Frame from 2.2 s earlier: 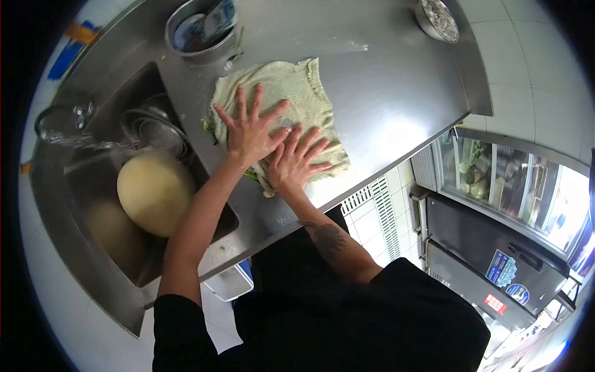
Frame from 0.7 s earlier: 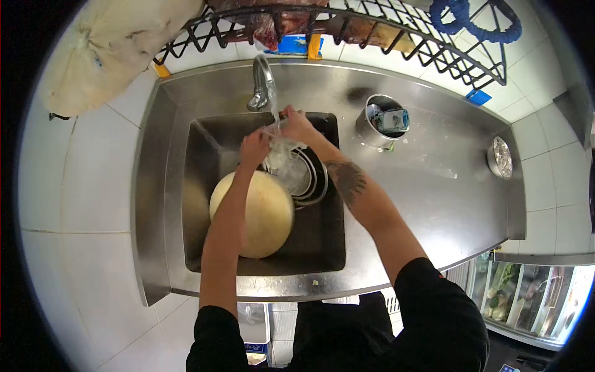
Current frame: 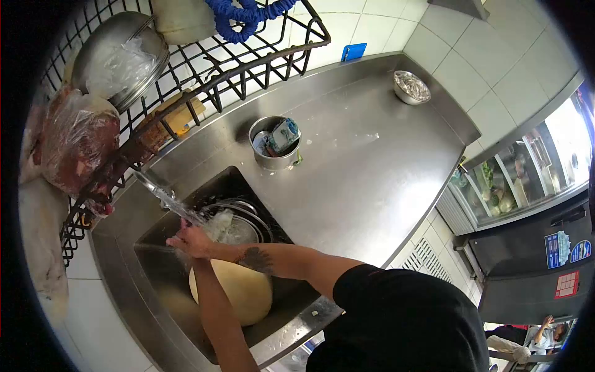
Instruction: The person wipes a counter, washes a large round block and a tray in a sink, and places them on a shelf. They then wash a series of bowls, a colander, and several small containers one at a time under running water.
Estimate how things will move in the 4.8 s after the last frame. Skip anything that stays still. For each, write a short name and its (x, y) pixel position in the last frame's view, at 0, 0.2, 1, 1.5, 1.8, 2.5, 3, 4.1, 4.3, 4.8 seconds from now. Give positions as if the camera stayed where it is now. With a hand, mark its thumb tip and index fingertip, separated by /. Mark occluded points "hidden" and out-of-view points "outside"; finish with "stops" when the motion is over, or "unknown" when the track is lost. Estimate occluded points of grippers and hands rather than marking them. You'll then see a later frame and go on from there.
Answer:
pale yellow-green cleaning cloth: (214, 226) (212, 237) (194, 217) (220, 247) (243, 280) (419, 152) (401, 129) (193, 229) (189, 229) (206, 222)
small steel pot holding sponges: (275, 142) (275, 142) (275, 142) (275, 142) (275, 142) (275, 142) (256, 167) (218, 349) (223, 339) (228, 298)
left hand: (189, 226)/(197, 221) (196, 218)/(204, 211) (191, 217)/(178, 212) (206, 240)/(212, 236) (223, 268)/(233, 263) (295, 151)/(285, 158) (245, 189)/(246, 187) (226, 367)/(224, 363) (229, 358)/(226, 354) (221, 309)/(220, 307)
right hand: (174, 237)/(177, 231) (196, 219)/(196, 213) (186, 204)/(187, 209) (210, 251)/(211, 246) (247, 278)/(239, 275) (430, 149)/(420, 149) (387, 130)/(392, 123) (186, 211)/(182, 212) (183, 207)/(173, 210) (199, 220)/(197, 216)

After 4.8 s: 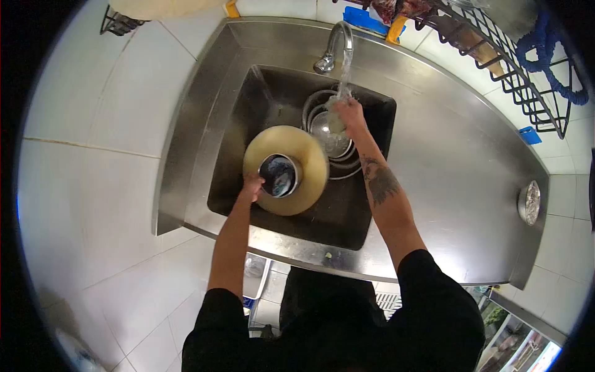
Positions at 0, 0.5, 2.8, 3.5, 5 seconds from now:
pale yellow-green cleaning cloth: (338, 112) (331, 102) (326, 104) (323, 114) (329, 94)
small steel pot holding sponges: (280, 175) (267, 180) (256, 187) stops
left hand: (263, 176)/(263, 174) (332, 97)/(335, 92) (291, 169)/(293, 167) (329, 103)/(331, 99) (332, 90)/(326, 78)
right hand: (336, 105)/(336, 100) (329, 104)/(329, 97) (345, 81)/(339, 81) (336, 88)/(338, 78) (331, 92)/(328, 92)

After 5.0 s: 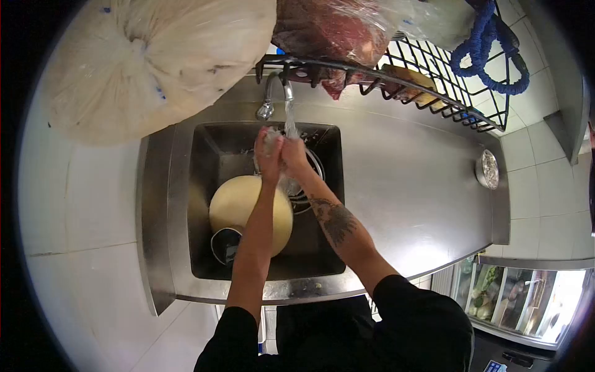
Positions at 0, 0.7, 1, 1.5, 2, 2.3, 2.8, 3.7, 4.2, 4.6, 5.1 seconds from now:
pale yellow-green cleaning cloth: (276, 141) (309, 213) (457, 179) (406, 126) (434, 130) (436, 131) (450, 140) (285, 139) (279, 125) (280, 154) (287, 142)
left hand: (278, 137)/(270, 127) (297, 196)/(306, 194) (332, 209)/(330, 209) (359, 224)/(356, 227) (324, 253)/(325, 255) (318, 259)/(319, 262) (271, 298)/(274, 299) (275, 134)/(273, 131) (287, 142)/(280, 132) (267, 130)/(261, 121) (275, 134)/(271, 124)
right hand: (278, 139)/(275, 140) (319, 212)/(315, 207) (461, 176)/(467, 164) (409, 134)/(410, 126) (417, 136)/(418, 127) (426, 137)/(426, 130) (439, 134)/(444, 130) (287, 129)/(283, 123) (288, 119)/(283, 109) (291, 145)/(292, 147) (307, 132)/(297, 133)

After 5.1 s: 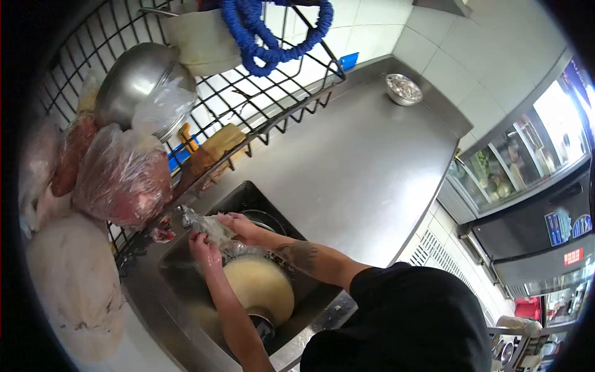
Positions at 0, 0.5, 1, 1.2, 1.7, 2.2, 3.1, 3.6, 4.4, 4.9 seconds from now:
pale yellow-green cleaning cloth: (216, 232) (216, 225) (213, 223) (217, 237) (215, 240) (274, 212) (203, 215) (162, 236) outside (325, 281)
small steel pot holding sponges: (261, 328) (261, 328) (261, 328) (261, 328) (261, 328) (261, 328) (260, 326) (249, 352) outside outside
left hand: (204, 233)/(196, 227) (218, 227)/(210, 223) (216, 217)/(207, 218) (199, 233)/(201, 226) (209, 235)/(211, 235) (231, 260)/(229, 258) (242, 330)/(240, 327) outside/(244, 370) outside outside
right hand: (220, 217)/(216, 221) (226, 201)/(225, 200) (210, 213)/(207, 218) (208, 222)/(208, 226) (215, 233)/(214, 234) (270, 195)/(269, 179) (206, 227)/(202, 219) (162, 245)/(160, 231) outside (334, 265)/(322, 267)

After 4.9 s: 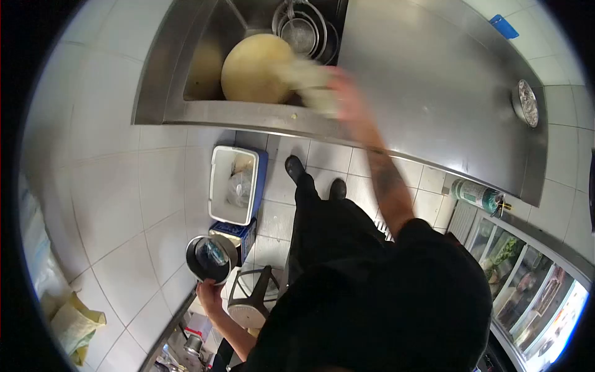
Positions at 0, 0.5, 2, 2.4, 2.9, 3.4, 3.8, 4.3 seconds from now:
pale yellow-green cleaning cloth: (311, 84) (407, 114) (179, 42) (165, 112) (163, 99) (287, 9) hidden hidden
small steel pot holding sponges: (211, 258) (196, 222) (187, 270) (189, 255) (132, 166) (189, 10) outside outside
left hand: (210, 279)/(208, 276) (190, 242)/(190, 241) (193, 289)/(192, 286) (191, 277)/(190, 274) (128, 193)/(128, 190) (171, 26)/(171, 28) outside outside
right hand: (335, 79)/(324, 72) (394, 125)/(398, 112) (175, 36)/(180, 28) (164, 122)/(163, 112) (175, 89)/(176, 82) outside (286, 15)/(290, 14) (283, 9)/(286, 0)

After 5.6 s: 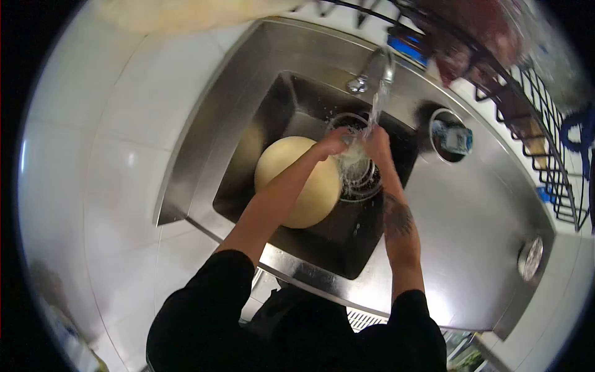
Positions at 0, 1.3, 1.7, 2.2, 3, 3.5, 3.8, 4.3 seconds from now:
pale yellow-green cleaning cloth: (354, 158) (424, 228) (368, 162) (208, 95) (167, 265) (264, 61) (157, 259) (340, 152)
left hand: (348, 142)/(349, 136) (327, 185)/(323, 188) (244, 254)/(242, 254) (213, 337)/(215, 338) (213, 351)/(214, 351) (239, 370)/(241, 369) (230, 365)/(231, 363) (249, 247)/(250, 241)
right hand: (360, 133)/(366, 130) (433, 223)/(439, 213) (371, 162)/(371, 153) (190, 106)/(203, 87) (170, 267)/(166, 252) (246, 64)/(257, 63) (156, 256)/(157, 248) (349, 129)/(340, 127)

